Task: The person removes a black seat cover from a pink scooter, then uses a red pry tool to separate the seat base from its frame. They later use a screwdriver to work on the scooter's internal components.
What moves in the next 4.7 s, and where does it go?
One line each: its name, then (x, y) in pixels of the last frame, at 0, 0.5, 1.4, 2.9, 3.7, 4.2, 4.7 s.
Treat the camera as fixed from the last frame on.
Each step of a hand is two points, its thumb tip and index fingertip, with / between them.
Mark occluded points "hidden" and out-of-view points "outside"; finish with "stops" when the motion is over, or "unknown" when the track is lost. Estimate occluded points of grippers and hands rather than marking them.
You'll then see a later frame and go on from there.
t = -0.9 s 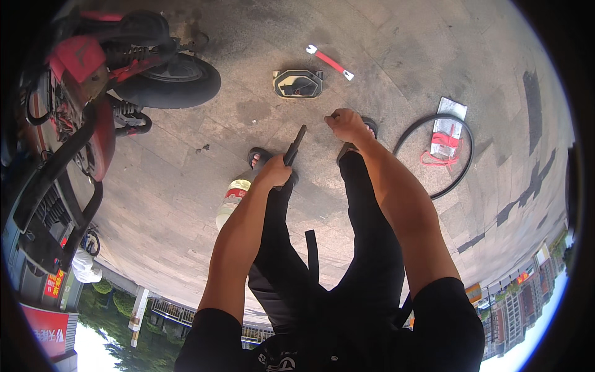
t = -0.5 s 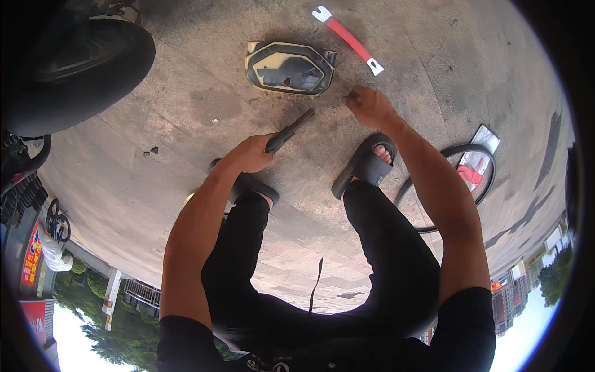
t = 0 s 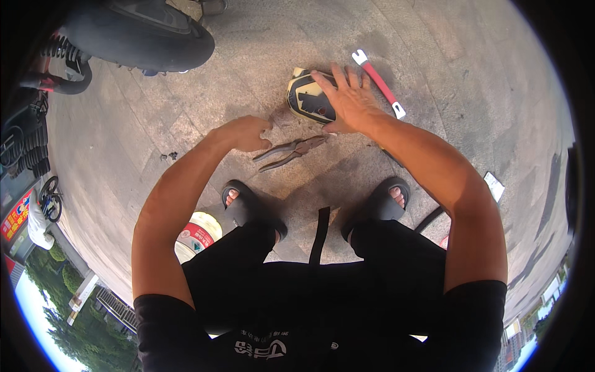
pink plastic housing with black and yellow face: (314, 97) (323, 91) (291, 43) (285, 27) (319, 138) (327, 120) (328, 55)
red pry tool with silver ends: (378, 83) (378, 83) (378, 83) (378, 83) (378, 83) (381, 86) (368, 63)
left hand: (267, 145)/(268, 129) (294, 86)/(276, 68) (265, 0)/(257, 12) outside (277, 125)/(321, 95) (305, 140)/(333, 91) (338, 108)/(290, 14)
right hand: (334, 125)/(319, 74) (333, 127)/(333, 65) (312, 48)/(312, 14) (297, 81)/outside (354, 112)/(316, 99) (350, 53)/(360, 50) (372, 73)/(378, 64)

